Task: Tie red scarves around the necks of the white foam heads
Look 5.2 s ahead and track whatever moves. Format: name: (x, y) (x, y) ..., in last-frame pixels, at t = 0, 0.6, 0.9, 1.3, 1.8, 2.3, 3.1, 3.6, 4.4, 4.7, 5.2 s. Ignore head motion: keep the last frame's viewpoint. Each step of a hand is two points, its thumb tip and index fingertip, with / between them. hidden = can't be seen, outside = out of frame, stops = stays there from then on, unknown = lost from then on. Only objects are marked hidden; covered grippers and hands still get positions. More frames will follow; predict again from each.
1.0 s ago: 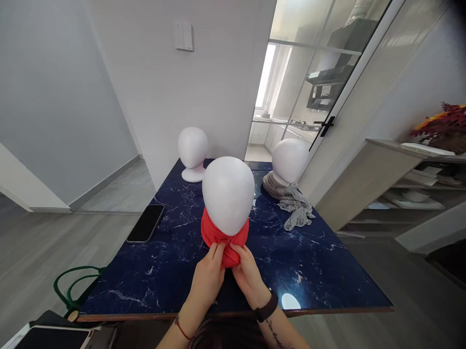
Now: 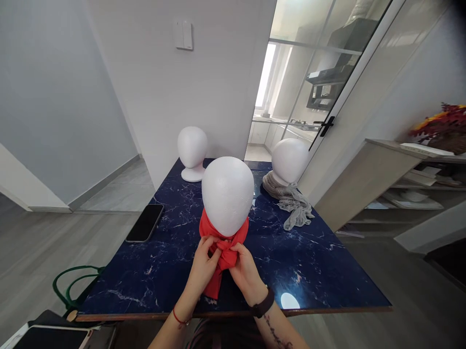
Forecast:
left hand: (220, 245)/(224, 244) (221, 266)/(229, 257) (214, 259)/(211, 244) (211, 256)/(207, 252) (207, 261)/(206, 268) (222, 254)/(220, 256) (217, 249)/(219, 249) (213, 254)/(219, 251) (220, 245)/(218, 245) (225, 239)/(225, 245) (224, 244)/(223, 250)
right hand: (230, 246)/(231, 239) (232, 255)/(239, 246) (233, 247)/(230, 247) (243, 233)/(239, 232) (259, 217)/(256, 216) (240, 254)/(236, 253) (232, 237)/(236, 248) (251, 221)/(246, 225) (230, 251)/(230, 259) (237, 239)/(233, 247) (234, 247)/(233, 249)

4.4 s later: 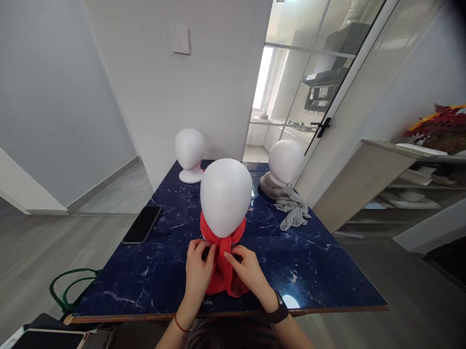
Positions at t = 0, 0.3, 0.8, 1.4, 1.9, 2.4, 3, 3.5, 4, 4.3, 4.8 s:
white foam head: (226, 198) (226, 198) (226, 198) (226, 198) (224, 196) (307, 212) (343, 214) (319, 192) stops
coral-red sheer scarf: (223, 255) (225, 255) (224, 254) (224, 254) (223, 253) (282, 269) (324, 262) (306, 237) stops
left hand: (215, 245)/(214, 246) (221, 240)/(221, 245) (220, 244)/(220, 250) (207, 246)/(202, 235) (217, 240)/(214, 220) (278, 264)/(280, 231) (319, 259)/(309, 233) unknown
right hand: (226, 252)/(226, 259) (232, 239)/(229, 247) (230, 248)/(229, 249) (234, 254)/(241, 235) (224, 244)/(240, 209) (283, 264)/(298, 236) (325, 255)/(334, 234) (309, 232)/(318, 212) (308, 234)/(319, 213) (327, 253)/(331, 243) (216, 223)/(212, 224)

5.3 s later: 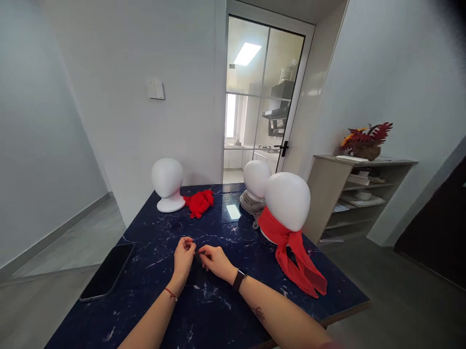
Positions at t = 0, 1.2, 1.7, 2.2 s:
right hand: (201, 256)/(195, 256) (201, 262)/(194, 262) (200, 258)/(195, 259) (217, 238)/(215, 235)

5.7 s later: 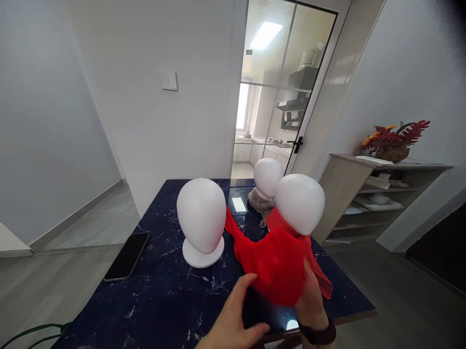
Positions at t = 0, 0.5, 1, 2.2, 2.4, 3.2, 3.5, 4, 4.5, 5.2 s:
bright red scarf: (273, 264) (311, 281) (250, 276) (235, 304) (231, 312) (222, 237) (212, 163) (244, 236) (236, 268) (216, 287)
left hand: (257, 324)/(253, 278) (237, 341)/outside unknown

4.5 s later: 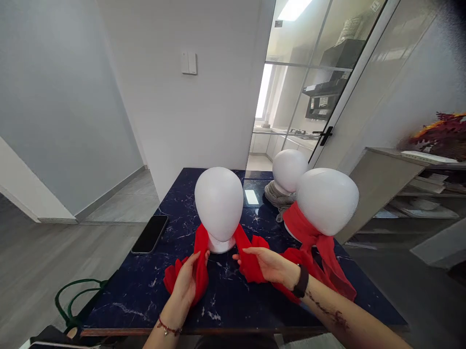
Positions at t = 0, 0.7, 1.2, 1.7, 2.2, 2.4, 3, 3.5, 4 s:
bright red scarf: (249, 258) (230, 273) (229, 274) (220, 282) (238, 251) (218, 213) (206, 252) (210, 249) (232, 256)
left hand: (201, 254)/(202, 246) (210, 278)/(201, 249) (240, 297)/(243, 296) (192, 263)/(197, 251) (181, 258)/(183, 249) (179, 244)/(183, 234) (185, 217)/(189, 206) (198, 252)/(198, 246) (229, 258)/(237, 260)
right hand: (242, 250)/(236, 256) (224, 265)/(218, 264) (224, 254)/(216, 260) (283, 336)/(281, 325) (378, 316)/(300, 269) (283, 201)/(270, 198) (234, 155)/(238, 154) (268, 191)/(276, 195) (238, 269)/(233, 271)

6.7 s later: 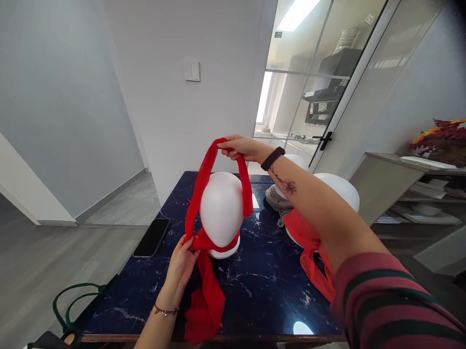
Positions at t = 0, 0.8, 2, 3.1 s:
bright red scarf: (201, 242) (208, 254) (211, 261) (222, 275)
left hand: (194, 237)/(192, 233) (205, 235)/(200, 230) (215, 298)/(209, 293) (221, 272)/(222, 269)
right hand: (217, 147)/(218, 150) (261, 191)/(263, 195) (230, 283)/(226, 270) (213, 288)/(211, 279)

